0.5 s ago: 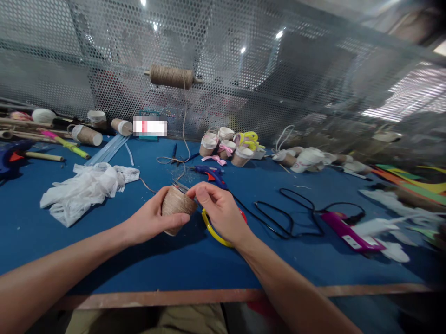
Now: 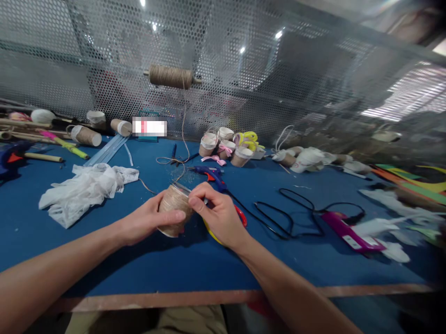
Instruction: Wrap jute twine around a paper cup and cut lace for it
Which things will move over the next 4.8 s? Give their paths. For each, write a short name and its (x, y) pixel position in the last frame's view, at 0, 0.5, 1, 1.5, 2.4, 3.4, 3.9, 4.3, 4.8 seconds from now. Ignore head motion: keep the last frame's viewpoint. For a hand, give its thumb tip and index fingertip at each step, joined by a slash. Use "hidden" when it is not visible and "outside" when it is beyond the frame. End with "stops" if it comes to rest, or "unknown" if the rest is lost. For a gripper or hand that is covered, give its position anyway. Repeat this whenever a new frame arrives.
left hand: (187, 210)/(186, 198) (190, 211)/(184, 201) (189, 210)/(187, 204) (191, 222)/(180, 190) (189, 216)/(185, 197) (188, 218)/(177, 186) (192, 220)/(179, 188) (191, 222)/(182, 191) (191, 220)/(182, 193)
right hand: (189, 195)/(193, 206) (189, 194)/(194, 206) (192, 192)/(192, 203) (185, 198)/(191, 210) (190, 201)/(188, 209) (186, 201)/(186, 207) (184, 200)/(187, 208) (196, 190)/(187, 200) (200, 187)/(198, 196)

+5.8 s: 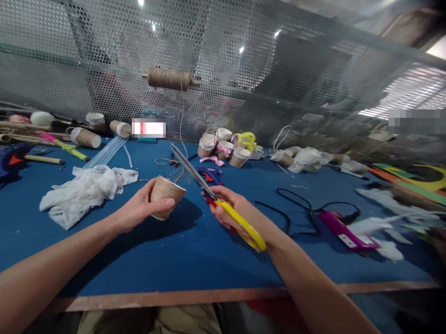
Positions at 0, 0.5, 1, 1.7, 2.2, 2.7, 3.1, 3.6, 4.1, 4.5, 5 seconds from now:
twine-wrapped paper cup: (166, 197) (160, 189) (160, 189) (160, 189) (164, 188) (165, 196) (180, 212) (179, 211) (179, 209) (174, 215) (162, 194)
red and yellow scissors: (215, 198) (206, 202) (205, 204) (208, 206) (208, 200) (201, 208) (206, 224) stops
left hand: (176, 199)/(172, 185) (172, 194)/(167, 177) (173, 197)/(166, 176) (173, 198)/(167, 176) (172, 201)/(167, 175) (168, 201)/(171, 184) (183, 234)/(185, 194) (175, 214)/(185, 190) (182, 222)/(185, 187) (177, 225)/(178, 204) (167, 195)/(155, 188)
right hand: (209, 209)/(204, 192) (196, 235)/(198, 189) (196, 226)/(200, 195) (196, 224)/(200, 197) (202, 207)/(204, 195) (206, 212)/(201, 201) (187, 190)/(192, 196) (184, 192)/(186, 209) (183, 197)/(185, 209) (186, 205)/(190, 212) (217, 228)/(219, 231)

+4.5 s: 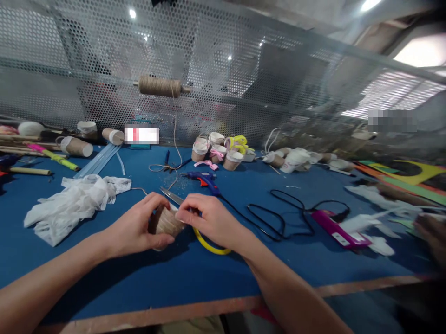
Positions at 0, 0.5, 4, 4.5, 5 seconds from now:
twine-wrapped paper cup: (167, 224) (155, 202) (167, 210) stops
blue hot glue gun: (205, 179) (205, 179) (210, 212) (214, 211) (215, 210)
left hand: (170, 234)/(171, 212) (159, 203)/(148, 196) (170, 215)/(167, 210) stops
right hand: (179, 212)/(183, 219) (212, 234)/(215, 237) (206, 226)/(197, 226) stops

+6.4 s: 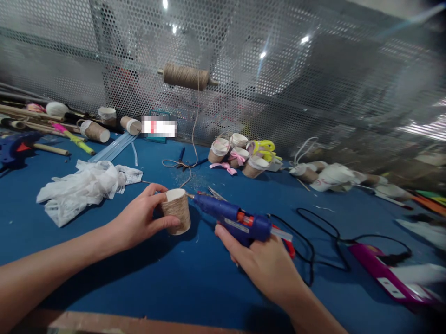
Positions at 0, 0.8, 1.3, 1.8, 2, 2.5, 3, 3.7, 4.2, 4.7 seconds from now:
twine-wrapped paper cup: (176, 211) (177, 213) (177, 209) (177, 211) (176, 209) (179, 207) (195, 196) (194, 191) (192, 184) (192, 184)
blue hot glue gun: (236, 221) (231, 224) (283, 178) (239, 181) (234, 177) (236, 182) stops
white lace strip: hidden hidden hidden hidden hidden hidden hidden (128, 137) (111, 136) (126, 168)
left hand: (180, 218)/(175, 211) (180, 217)/(175, 211) (176, 221)/(165, 217) (174, 223)/(165, 219) (174, 221)/(167, 215) (180, 224)/(179, 191) (139, 186)/(147, 175) (125, 129)/(112, 143) (110, 127)/(110, 130) (113, 181)/(120, 171)
right hand: (220, 235)/(210, 232) (229, 234)/(207, 235) (262, 182)/(267, 194) (236, 183)/(238, 182) (235, 180)/(238, 177) (178, 228)/(181, 198) (190, 209)/(196, 191) (188, 201)/(194, 188) (178, 191)/(175, 187) (145, 160)/(140, 160)

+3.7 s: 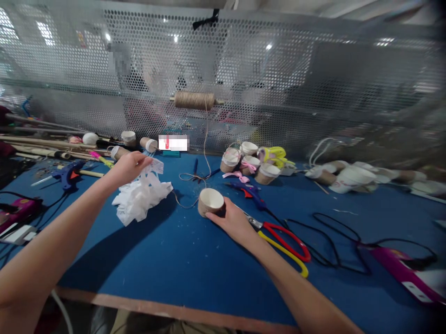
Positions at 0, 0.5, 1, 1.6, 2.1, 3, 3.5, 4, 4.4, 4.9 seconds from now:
twine-wrapped paper cup: (211, 204) (209, 201) (209, 201) (209, 201) (209, 201) (210, 191) (210, 198) stops
red and yellow scissors: (263, 229) (263, 229) (263, 229) (263, 229) (263, 229) (263, 229) (259, 229) (265, 219) stops
white lace strip: (155, 165) (142, 166) (153, 188) (152, 184) (149, 173) hidden hidden hidden hidden hidden
left hand: (152, 159)/(143, 171) (142, 161)/(140, 161) (143, 199)/(146, 190) (150, 182)/(154, 183) (153, 172)/(152, 176) (212, 203)/(215, 175) (209, 223)/(214, 197) outside/(308, 302) outside outside
right hand: (207, 213)/(211, 202) (199, 209)/(196, 204) (169, 182)/(165, 181) (151, 201)/(148, 192) (155, 268)/(170, 235) (167, 250)/(182, 224) (274, 246)/(267, 227) (277, 232)/(267, 216) (277, 234)/(267, 220) (277, 236)/(267, 221)

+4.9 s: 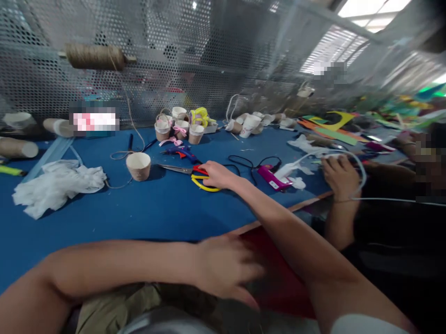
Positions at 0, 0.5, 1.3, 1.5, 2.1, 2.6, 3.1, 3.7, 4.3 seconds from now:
red and yellow scissors: (193, 173) (192, 176) (189, 175) (190, 175) (176, 171) stops
white lace strip: hidden hidden hidden hidden (87, 177) (90, 177) (83, 178) (116, 198) (119, 190)
left hand: (266, 320)/(263, 275) (215, 312)/(225, 257) (232, 287)/(232, 237) (201, 253)/(193, 215) (96, 180)/(96, 173) (85, 178)/(90, 177) (65, 167)/(63, 167) (101, 205)/(99, 212) (117, 186)/(103, 197)
right hand: (204, 181)/(198, 172) (204, 182)/(199, 171) (204, 182)/(196, 171) (203, 182)/(197, 172) (176, 174)/(171, 164) (121, 196)/(116, 196) (74, 198)/(74, 188) (125, 193)/(126, 195) (120, 193)/(112, 187)

